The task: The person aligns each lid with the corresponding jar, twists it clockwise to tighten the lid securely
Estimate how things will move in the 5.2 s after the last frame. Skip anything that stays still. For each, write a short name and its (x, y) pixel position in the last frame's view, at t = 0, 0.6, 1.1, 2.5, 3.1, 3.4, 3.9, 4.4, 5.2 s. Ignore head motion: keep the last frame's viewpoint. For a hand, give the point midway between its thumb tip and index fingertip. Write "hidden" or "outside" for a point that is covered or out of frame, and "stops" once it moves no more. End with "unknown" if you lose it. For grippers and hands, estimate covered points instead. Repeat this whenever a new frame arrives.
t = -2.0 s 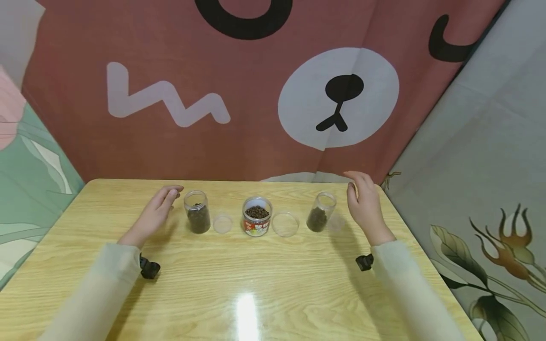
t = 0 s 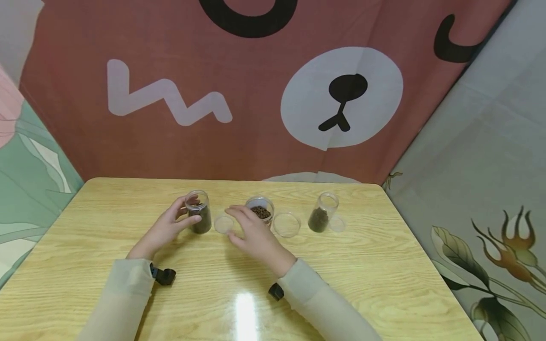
frosted round plastic lid: (224, 224) (224, 224) (221, 223) (220, 226) (218, 221) (217, 220) (217, 214) (218, 207) (221, 204)
left hand: (199, 204) (200, 205) (200, 205) (197, 208) (196, 209) (195, 208) (195, 210) (196, 213) (196, 215)
right hand: (228, 222) (221, 224) (220, 219) (221, 233) (219, 224) (219, 220) (220, 210) (219, 204) (220, 202)

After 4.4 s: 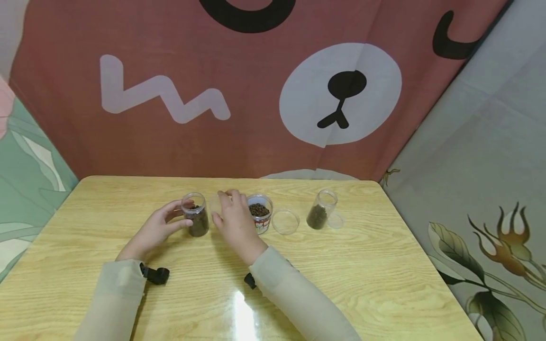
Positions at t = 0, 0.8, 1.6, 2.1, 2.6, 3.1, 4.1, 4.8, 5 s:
frosted round plastic lid: (217, 206) (220, 202) (218, 199) (216, 197) (210, 196) (204, 198) (197, 202) stops
right hand: (217, 202) (219, 200) (220, 198) (219, 196) (215, 197) (209, 199) (201, 204) stops

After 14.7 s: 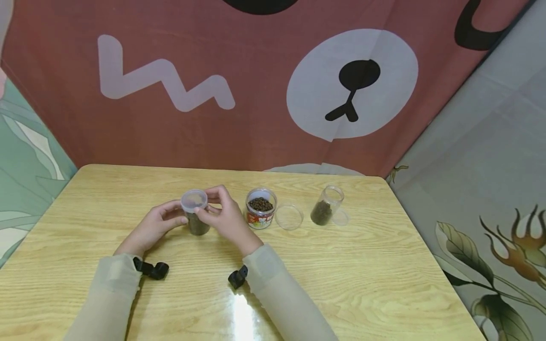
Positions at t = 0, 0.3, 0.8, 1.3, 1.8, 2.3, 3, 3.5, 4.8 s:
frosted round plastic lid: (194, 199) (194, 199) (194, 199) (194, 199) (195, 199) (194, 200) (192, 194) (190, 190) (190, 188)
tall clear jar with dark contents: (197, 215) (197, 215) (197, 215) (197, 216) (197, 215) (197, 215) (195, 210) (192, 206) (192, 204)
left hand: (192, 210) (192, 210) (192, 210) (192, 210) (192, 211) (192, 212) (188, 206) (186, 203) (179, 193)
right hand: (200, 202) (200, 197) (198, 200) (199, 201) (200, 201) (205, 212) (203, 208) (202, 204) (206, 206)

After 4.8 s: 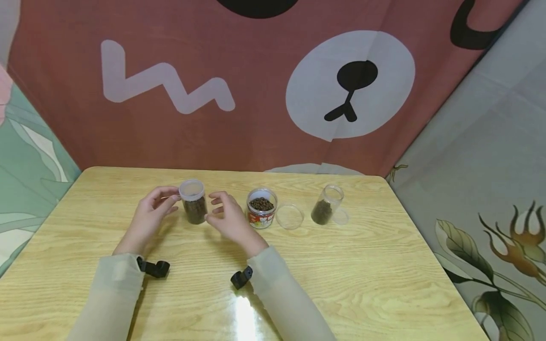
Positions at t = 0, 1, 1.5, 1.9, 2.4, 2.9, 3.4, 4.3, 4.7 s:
wide transparent round lid: (289, 216) (289, 216) (289, 216) (289, 216) (289, 216) (289, 216) (286, 215) (289, 201) (292, 188)
left hand: (181, 194) (178, 185) (211, 196) (234, 204) (241, 207) (250, 207) (255, 207) stops
right hand: (208, 206) (251, 184) (278, 181) (281, 189) (280, 200) (281, 207) (282, 210) (287, 195) (291, 182)

